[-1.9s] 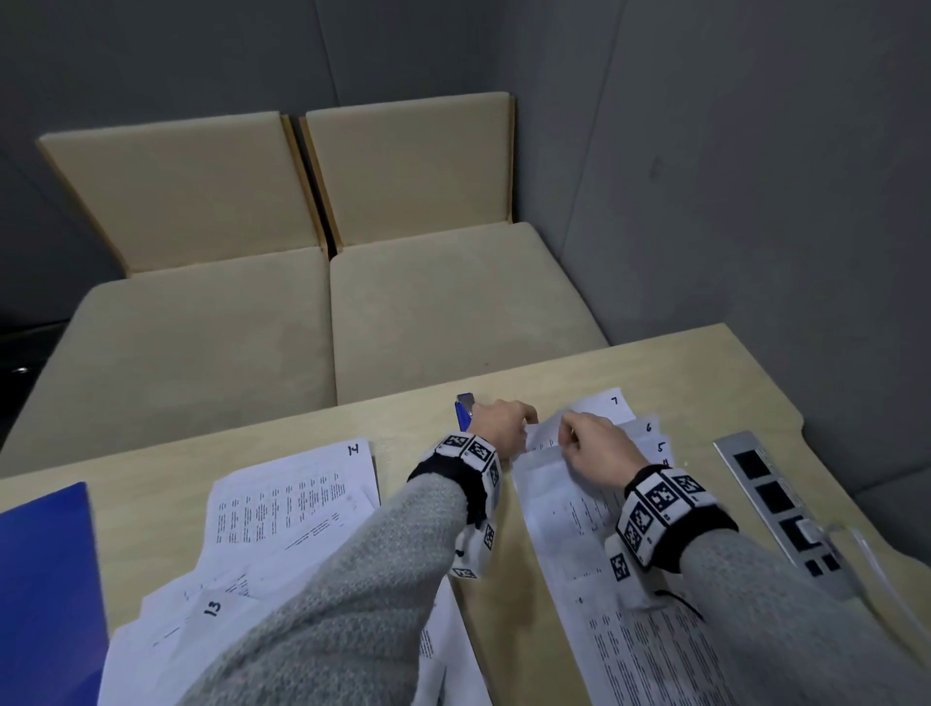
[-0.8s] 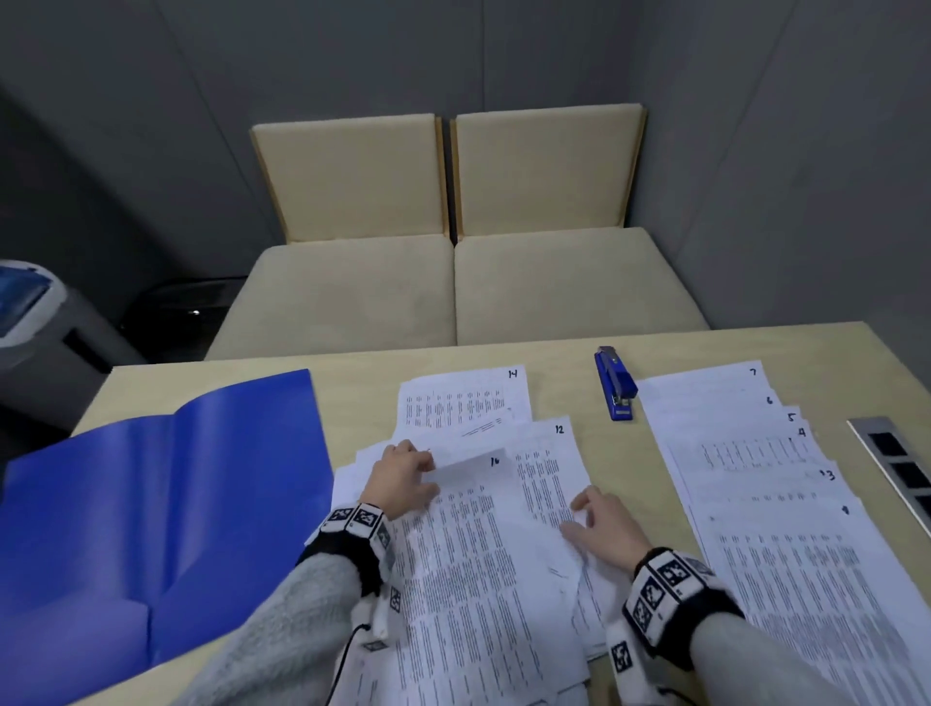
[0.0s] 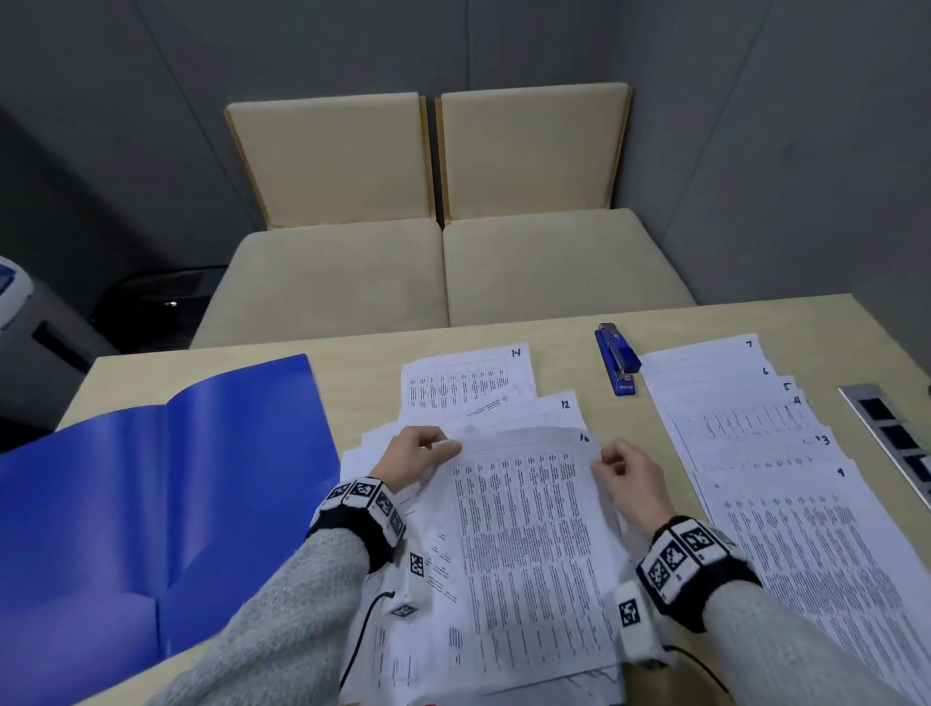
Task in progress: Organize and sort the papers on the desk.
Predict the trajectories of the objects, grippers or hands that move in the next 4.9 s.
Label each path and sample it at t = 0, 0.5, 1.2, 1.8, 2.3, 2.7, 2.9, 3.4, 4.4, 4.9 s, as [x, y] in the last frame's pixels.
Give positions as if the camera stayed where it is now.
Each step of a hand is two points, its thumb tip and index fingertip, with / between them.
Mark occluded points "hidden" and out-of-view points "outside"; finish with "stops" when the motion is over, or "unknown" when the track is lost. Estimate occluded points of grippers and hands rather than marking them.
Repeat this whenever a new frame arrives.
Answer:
printed sheet numbered 16: [527, 553] [610, 599] [580, 602] [516, 594] [499, 586] [481, 584] [485, 578] [520, 562] [524, 448] [514, 436]
printed sheet numbered 13: hidden [481, 553] [478, 497] [396, 415] [355, 548] [358, 556] [361, 557] [311, 538] [490, 571] [494, 572]
printed sheet numbered 17: hidden [543, 456] [543, 456] [543, 456] [543, 456] [543, 456] [543, 456] [504, 426] [498, 423] [507, 411]
printed sheet numbered 12: [538, 412] [538, 412] [538, 412] [538, 412] [538, 412] [538, 412] [538, 412] [538, 412] [538, 412] [547, 446]
left hand: [458, 443]/[445, 459] [469, 500]/[452, 449] [468, 476]/[442, 447] [337, 349]/[347, 336] [344, 437]/[349, 445] [348, 445]/[353, 452] [350, 449]/[356, 454] [308, 418]/[308, 426] [496, 478]/[502, 458] [485, 455]/[452, 409]
right hand: [594, 461]/[597, 467] [683, 499]/[673, 488] [629, 517]/[619, 507] [586, 517]/[589, 519] [566, 515]/[577, 502] [553, 505]/[568, 499] [554, 497]/[561, 491] [567, 459]/[574, 469] [567, 466]/[564, 472] [561, 482]/[556, 460]

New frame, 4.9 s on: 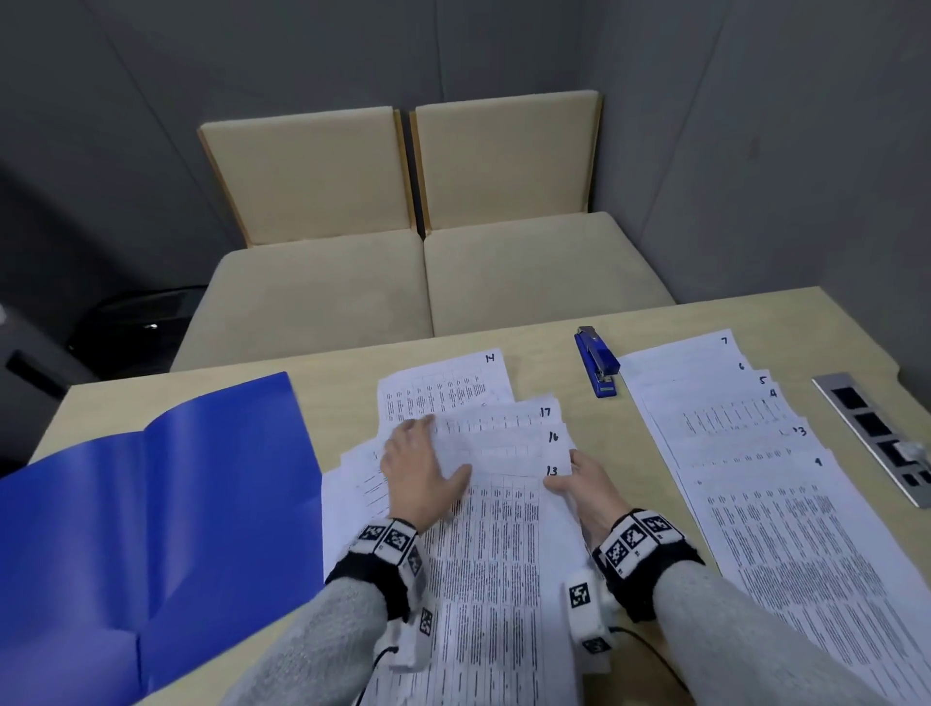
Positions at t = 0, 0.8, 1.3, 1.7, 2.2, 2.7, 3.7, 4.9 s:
printed sheet numbered 16: [498, 444] [424, 454] [407, 469] [418, 456] [436, 441] [484, 417] [491, 435] [491, 435]
printed sheet numbered 13: [483, 582] [441, 585] [442, 596] [432, 473] [444, 464] [492, 449] [488, 455] [511, 491]
printed sheet numbered 17: [487, 419] [416, 433] [404, 438] [410, 433] [423, 420] [480, 399] [488, 413] [488, 413]
printed sheet numbered 12: [533, 455] [541, 498] [574, 400] [462, 605] [455, 596] [510, 574] [507, 565] [516, 589]
printed sheet numbered 14: [442, 389] [442, 389] [442, 389] [442, 389] [442, 389] [445, 378] [449, 365] [404, 311]
left hand: [468, 465]/[434, 420] [380, 509]/[379, 490] [380, 507]/[380, 487] [367, 491]/[375, 482] [387, 510]/[389, 468] [423, 402]/[401, 391] [386, 386]/[395, 379] [300, 295]/[295, 281]
right hand: [546, 487]/[541, 465] [557, 441]/[558, 444] [686, 354]/[682, 344] [540, 525]/[532, 519] [519, 510]/[541, 484] [566, 487]/[550, 467] [549, 490]/[554, 432] [589, 509]/[603, 491]

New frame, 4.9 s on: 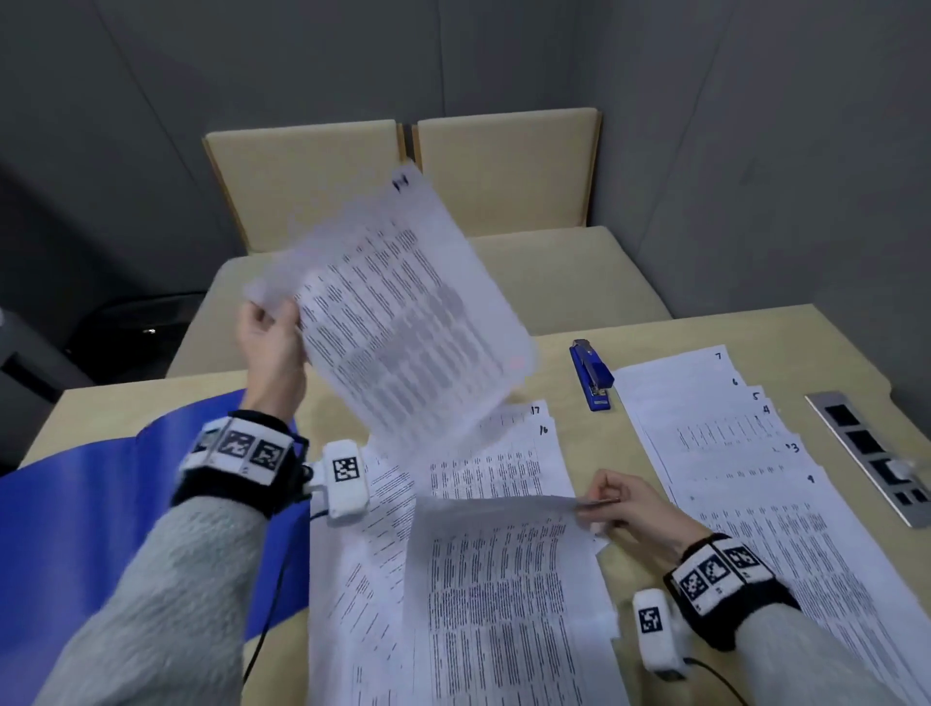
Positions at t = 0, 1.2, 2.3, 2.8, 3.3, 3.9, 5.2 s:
printed sheet numbered 16: [502, 469] [502, 469] [502, 469] [502, 469] [502, 469] [476, 451] [181, 491]
printed sheet numbered 13: [502, 504] [494, 473] [561, 459] [504, 463] [492, 479] [492, 479] [182, 528]
printed sheet numbered 17: [512, 421] [512, 421] [512, 421] [512, 421] [512, 421] [472, 430] [184, 467]
printed sheet numbered 12: [506, 604] [522, 603] [566, 587] [526, 617] [518, 617] [515, 613] outside
printed sheet numbered 14: [396, 323] [485, 459] [468, 480] [468, 480] [468, 480] [481, 471] [183, 509]
left hand: [296, 304]/[290, 290] [423, 476]/[423, 508] [394, 460]/[412, 513] [419, 516]/[427, 525] [421, 531]/[419, 543] [439, 520]/[400, 497] [122, 580]/[84, 575]
right hand: [580, 524]/[595, 505] [570, 510]/[559, 493] [622, 477]/[612, 467] [571, 502]/[559, 497] [566, 508]/[567, 494] [562, 506]/[579, 486] [534, 518]/[554, 485]

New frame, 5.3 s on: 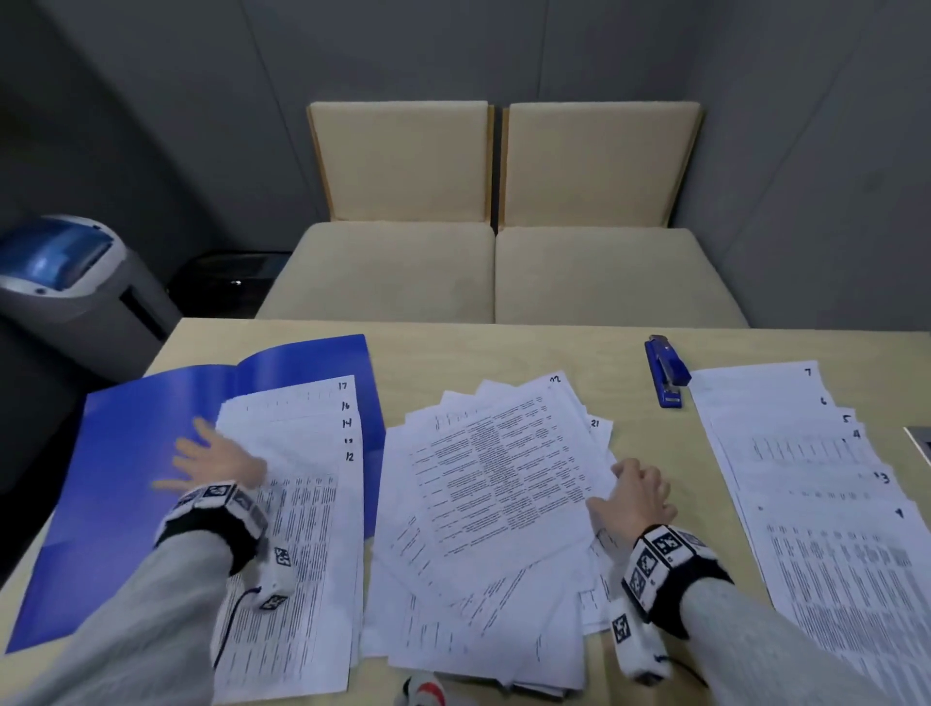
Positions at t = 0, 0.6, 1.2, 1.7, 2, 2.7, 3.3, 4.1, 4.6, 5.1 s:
printed sheet numbered 2: [502, 480] [521, 478] [564, 497] [612, 602] [652, 623] [657, 611] [592, 551] stops
printed sheet numbered 23: hidden hidden [457, 436] [488, 517] [511, 525] [496, 511] [420, 449] [426, 445] [427, 467] [463, 469]
printed sheet numbered 24: hidden hidden hidden [544, 415] [544, 415] [544, 415] [544, 415] [538, 404] [529, 407] [496, 324]
left hand: [234, 450]/[192, 433] [477, 460]/[453, 421] [510, 487]/[500, 485] [484, 469]/[446, 414] [485, 472]/[468, 439] [452, 453]/[458, 442] [360, 426]/[367, 412] [355, 417]/[362, 416] [352, 435]/[355, 438] [398, 417]/[402, 424]
right hand: [590, 501]/[614, 472] [642, 484]/[633, 472] [641, 485]/[632, 475] [683, 533]/[673, 519] [723, 552]/[727, 536] [703, 540]/[709, 536] [629, 478]/[655, 442] [534, 453]/[553, 444] [525, 448]/[539, 441] [542, 384]/[544, 369]

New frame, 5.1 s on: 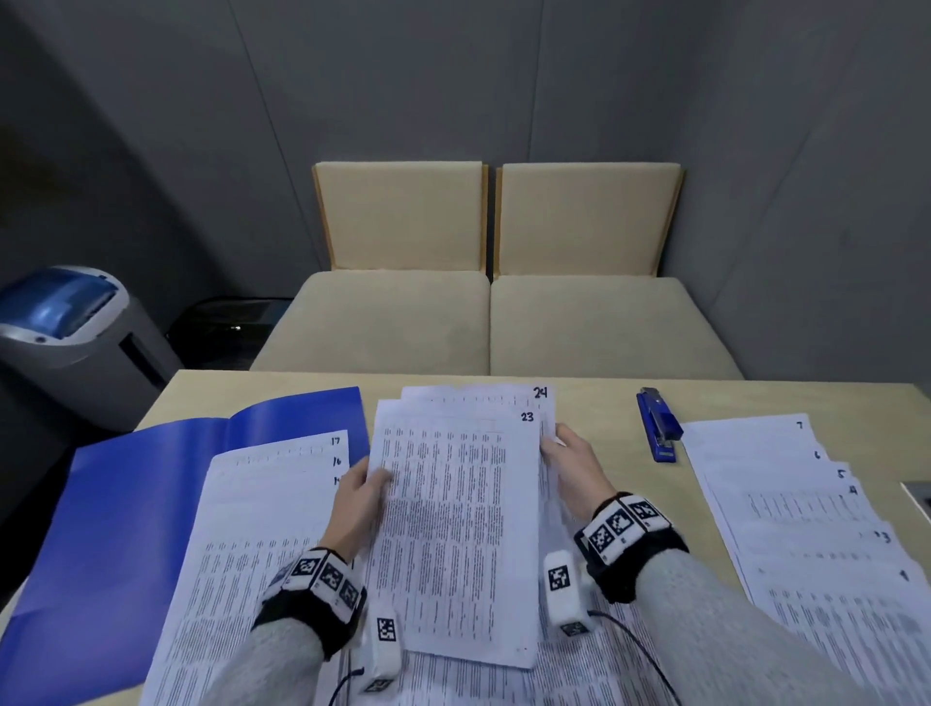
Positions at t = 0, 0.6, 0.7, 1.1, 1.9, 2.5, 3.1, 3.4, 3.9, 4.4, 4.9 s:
printed sheet numbered 23: [454, 531] [441, 540] [442, 543] [443, 539] [452, 492] [474, 567] [458, 550] [440, 548] [451, 457] [456, 455] [438, 446]
printed sheet numbered 24: [480, 399] [446, 414] [444, 413] [449, 407] [461, 357] [503, 419] [450, 431] [444, 429] [450, 436] [454, 433] [439, 425]
printed sheet numbered 22: [546, 442] [546, 442] [538, 447] [539, 439] [603, 371] [540, 400] [683, 357] [560, 515] [472, 590] [467, 586] [458, 574]
left hand: [388, 476]/[393, 484] [392, 488]/[371, 459] [390, 490]/[382, 468] [395, 482]/[377, 461] [396, 446]/[397, 421] [430, 485]/[436, 472] [403, 498]/[395, 486] [399, 499]/[408, 490] [392, 502]/[395, 520] [401, 521]/[398, 487] [388, 515]/[382, 481]
right hand: [533, 441]/[536, 425] [583, 450]/[585, 438] [572, 455]/[582, 441] [562, 440]/[564, 441] [685, 339]/[695, 336] [600, 420]/[593, 411] [751, 409]/[764, 384] [603, 506]/[596, 497] [538, 526]/[538, 520] [559, 513]/[572, 490] [548, 537]/[609, 516]

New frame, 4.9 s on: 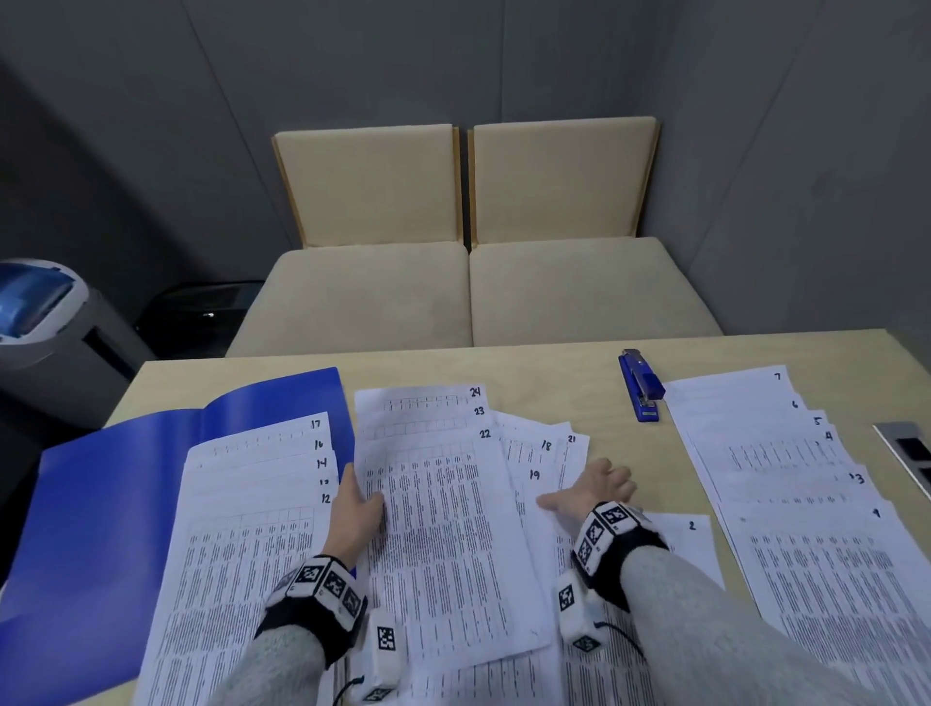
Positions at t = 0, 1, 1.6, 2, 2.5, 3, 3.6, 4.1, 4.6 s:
printed sheet numbered 2: [640, 604] [640, 604] [640, 604] [666, 633] [695, 647] [735, 647] [810, 686] outside outside
printed sheet numbered 23: [422, 422] [444, 382] [426, 379] [426, 379] [426, 379] [426, 379] [426, 379] hidden hidden
printed sheet numbered 24: [420, 400] [443, 365] [427, 365] [427, 365] [427, 365] [427, 365] [427, 365] hidden hidden
printed sheet numbered 22: [448, 546] [455, 480] [415, 471] stops
bunch of printed sheets numbered 18, 19, 21: [541, 502] [538, 548] [539, 564] [537, 588] [549, 585] [557, 574] [585, 585] [704, 447] [562, 571]
left hand: [375, 495]/[367, 461] [387, 428]/[388, 413] [532, 480]/[539, 462] [545, 513]/[564, 421] [553, 508]/[558, 438] [571, 507]/[570, 459] [607, 474]/[603, 465] [688, 341]/[695, 319] [579, 458]/[575, 444]
right hand: [537, 503]/[595, 478] [587, 517]/[608, 507] [586, 478]/[619, 450] [693, 572]/[669, 492] [692, 563]/[677, 552] [715, 573]/[715, 566] [766, 545]/[767, 543] [878, 478]/[876, 491] [815, 471]/[804, 485]

